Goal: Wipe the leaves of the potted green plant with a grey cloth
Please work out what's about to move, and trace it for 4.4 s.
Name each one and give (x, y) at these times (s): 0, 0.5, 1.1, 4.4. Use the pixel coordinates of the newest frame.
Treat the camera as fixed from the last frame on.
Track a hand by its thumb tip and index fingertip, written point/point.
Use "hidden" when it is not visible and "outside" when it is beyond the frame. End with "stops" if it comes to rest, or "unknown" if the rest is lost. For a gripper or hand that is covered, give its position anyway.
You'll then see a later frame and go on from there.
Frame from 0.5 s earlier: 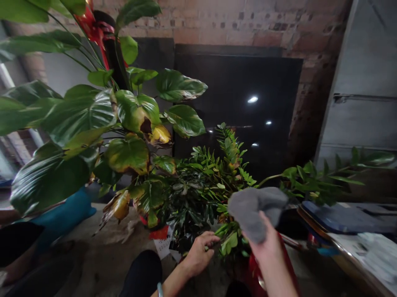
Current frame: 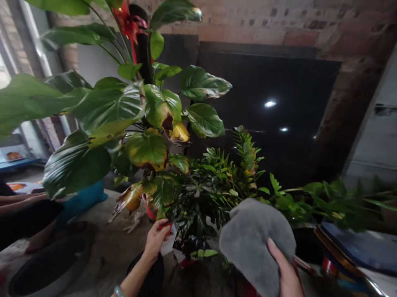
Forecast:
grey cloth: (231, 236) (182, 248) (191, 216) (180, 224)
left hand: (170, 228)/(169, 223) (177, 223)/(173, 225) unknown

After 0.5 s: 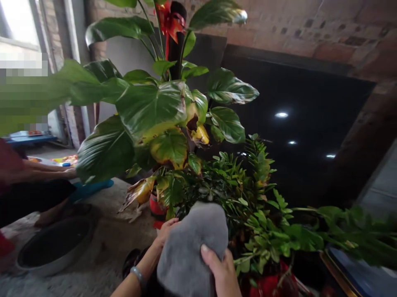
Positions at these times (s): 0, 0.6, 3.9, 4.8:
grey cloth: (192, 250) (204, 219) (190, 225) (203, 237)
right hand: (204, 243)/(204, 243) (208, 223)/(211, 223) (193, 232)/(196, 229) (206, 247)/(209, 241)

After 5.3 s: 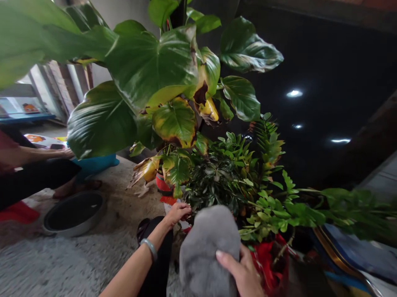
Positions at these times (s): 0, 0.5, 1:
grey cloth: (210, 252) (233, 240) (218, 249)
left hand: (193, 210)/(190, 214) (195, 210)/(192, 212) (189, 195)/(185, 195)
right hand: (220, 250)/(223, 241) (245, 242)/(244, 239) (233, 241)/(228, 240)

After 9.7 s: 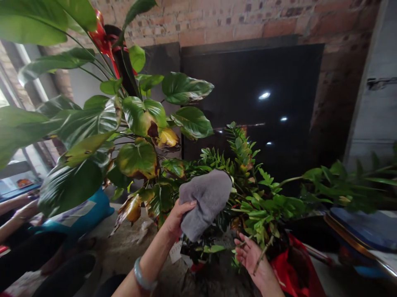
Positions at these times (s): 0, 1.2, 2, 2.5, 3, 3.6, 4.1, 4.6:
grey cloth: (204, 202) (203, 234) (202, 205) (188, 207) (170, 201) (170, 201) (177, 198) (199, 196)
left hand: (198, 205)/(198, 196) (201, 230)/(199, 221) (199, 210)/(197, 205) (177, 211)/(178, 202) (164, 202)/(161, 196) (166, 214)/(163, 208) (173, 210)/(169, 203) (189, 206)/(189, 197)
right hand: (242, 235)/(241, 234) (248, 245)/(250, 242) (246, 238)/(247, 240) (248, 239)/(248, 240) (248, 240)/(250, 241) (249, 241)/(250, 243) (249, 241)/(249, 241) (249, 242)/(248, 239)

